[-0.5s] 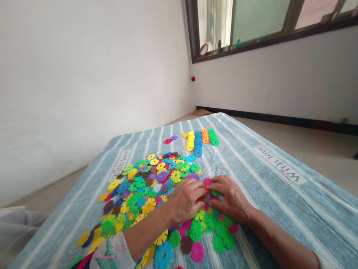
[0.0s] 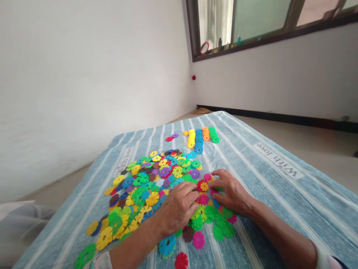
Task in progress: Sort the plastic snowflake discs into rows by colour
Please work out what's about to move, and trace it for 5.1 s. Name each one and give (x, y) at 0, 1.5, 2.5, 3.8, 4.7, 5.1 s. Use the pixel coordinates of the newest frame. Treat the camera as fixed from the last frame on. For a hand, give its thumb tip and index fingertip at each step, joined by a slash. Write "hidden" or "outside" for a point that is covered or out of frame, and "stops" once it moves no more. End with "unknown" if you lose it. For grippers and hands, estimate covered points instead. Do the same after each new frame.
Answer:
small yellow snowflake disc: (204, 187) (204, 187) (205, 187) (199, 182) (199, 181) (202, 183)
small yellow snowflake disc: hidden (211, 192) (213, 183) (209, 178) (205, 181) (204, 184)
left hand: (198, 204)/(201, 200) (199, 199)/(202, 200) (205, 188)/(206, 189) (200, 184)/(199, 184) (200, 184)/(199, 184) (205, 188)/(204, 187)
right hand: (214, 194)/(208, 191) (213, 191)/(214, 193) (216, 182)/(216, 185) (208, 181)/(211, 172) (208, 180)/(208, 182) (205, 183)/(206, 186)

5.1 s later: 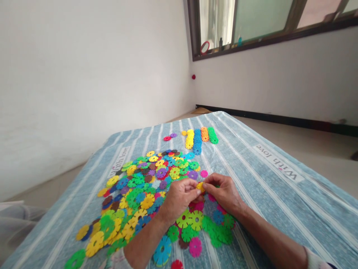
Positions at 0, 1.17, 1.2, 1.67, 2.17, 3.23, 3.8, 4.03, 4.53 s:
small yellow snowflake disc: (200, 187) (181, 136) (182, 136) (183, 134) (184, 133) hidden (184, 135) stops
small yellow snowflake disc: (202, 187) (181, 136) (182, 136) (183, 134) (184, 133) hidden hidden hidden hidden
left hand: (203, 191)/(202, 191) (184, 135)/(182, 134) (184, 135)/(182, 134) (186, 134)/(184, 132) (185, 133)/(183, 131) unknown
right hand: (203, 186)/(204, 189) (209, 181)/(208, 187) (209, 181)/(208, 187) (207, 180)/(208, 188) (207, 180)/(209, 188) (208, 181)/(209, 188) (204, 186)/(204, 189) (202, 195)/(201, 198) (202, 199)/(198, 201)

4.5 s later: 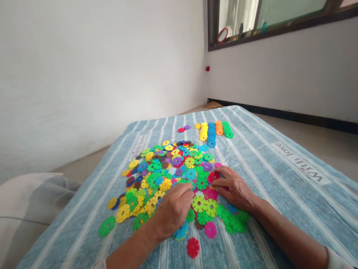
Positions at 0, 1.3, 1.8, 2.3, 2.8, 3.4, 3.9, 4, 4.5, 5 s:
left hand: (193, 198)/(196, 200) (185, 198)/(189, 201) (186, 198)/(190, 202) (186, 197)/(190, 201) (187, 200)/(191, 203) (174, 195)/(176, 191) (152, 189)/(155, 187) (149, 188)/(153, 187) (154, 186)/(158, 187) (178, 202)/(176, 192)
right hand: (215, 187)/(211, 188) (210, 184)/(208, 183) (201, 189)/(200, 186) (201, 184)/(202, 187) (201, 188)/(203, 189) (204, 190)/(202, 189) stops

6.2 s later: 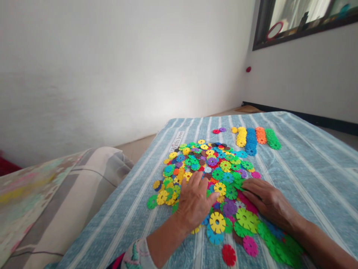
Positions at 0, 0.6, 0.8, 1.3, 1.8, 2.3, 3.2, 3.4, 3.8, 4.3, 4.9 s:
left hand: (217, 197)/(210, 185) (221, 202)/(214, 187) (215, 197)/(204, 183) (194, 178)/(190, 175) (177, 170)/(183, 168) (187, 191)/(194, 188) (183, 193)/(189, 193) (183, 193)/(187, 194) (184, 194)/(189, 194) (185, 192)/(189, 195) (187, 195)/(189, 193)
right hand: (245, 193)/(239, 191) (245, 194)/(240, 191) (245, 194)/(240, 192) (245, 194)/(240, 191) (245, 194)/(240, 191) (246, 193)/(240, 191) (246, 193)/(240, 191) (246, 193)/(241, 191) (248, 191)/(243, 192) (249, 190)/(244, 193) (250, 186)/(246, 192)

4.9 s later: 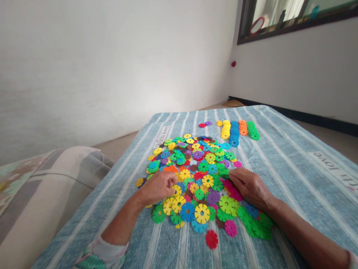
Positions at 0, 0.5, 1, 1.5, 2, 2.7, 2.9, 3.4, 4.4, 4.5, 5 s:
large yellow snowflake disc: hidden (179, 183) (187, 182) (194, 183) (208, 179) (208, 180) (209, 181) (203, 175) (203, 160) (206, 152) (218, 121)
left hand: (171, 191)/(173, 189) (176, 183)/(174, 185) (184, 182)/(183, 183) (194, 183)/(194, 182) (206, 178)/(207, 177) (206, 181)/(202, 177) (207, 181)/(202, 180) (202, 175)/(195, 176) (199, 162)/(197, 162) (201, 154)/(200, 154) (216, 122)/(215, 122)

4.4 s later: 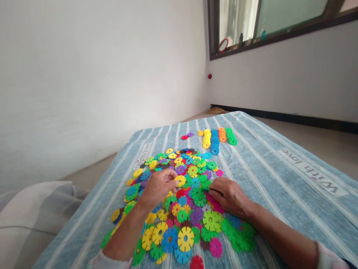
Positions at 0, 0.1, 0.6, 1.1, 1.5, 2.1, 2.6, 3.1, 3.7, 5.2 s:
large yellow snowflake disc: (180, 181) (183, 172) (198, 134) (200, 132) stops
left hand: (180, 182)/(178, 182) (181, 172)/(181, 172) (197, 134)/(197, 135) (200, 132)/(198, 131) (201, 131)/(199, 130) (202, 135)/(199, 132) (197, 138)/(197, 137) (192, 187)/(192, 187) (198, 200)/(193, 194) (198, 202)/(199, 199)
right hand: (210, 191)/(214, 197) (210, 190)/(214, 197) (209, 188)/(212, 195) (208, 187)/(210, 193) (208, 187)/(212, 194) (209, 187)/(213, 195) (211, 186)/(214, 194) (215, 185)/(215, 191) stops

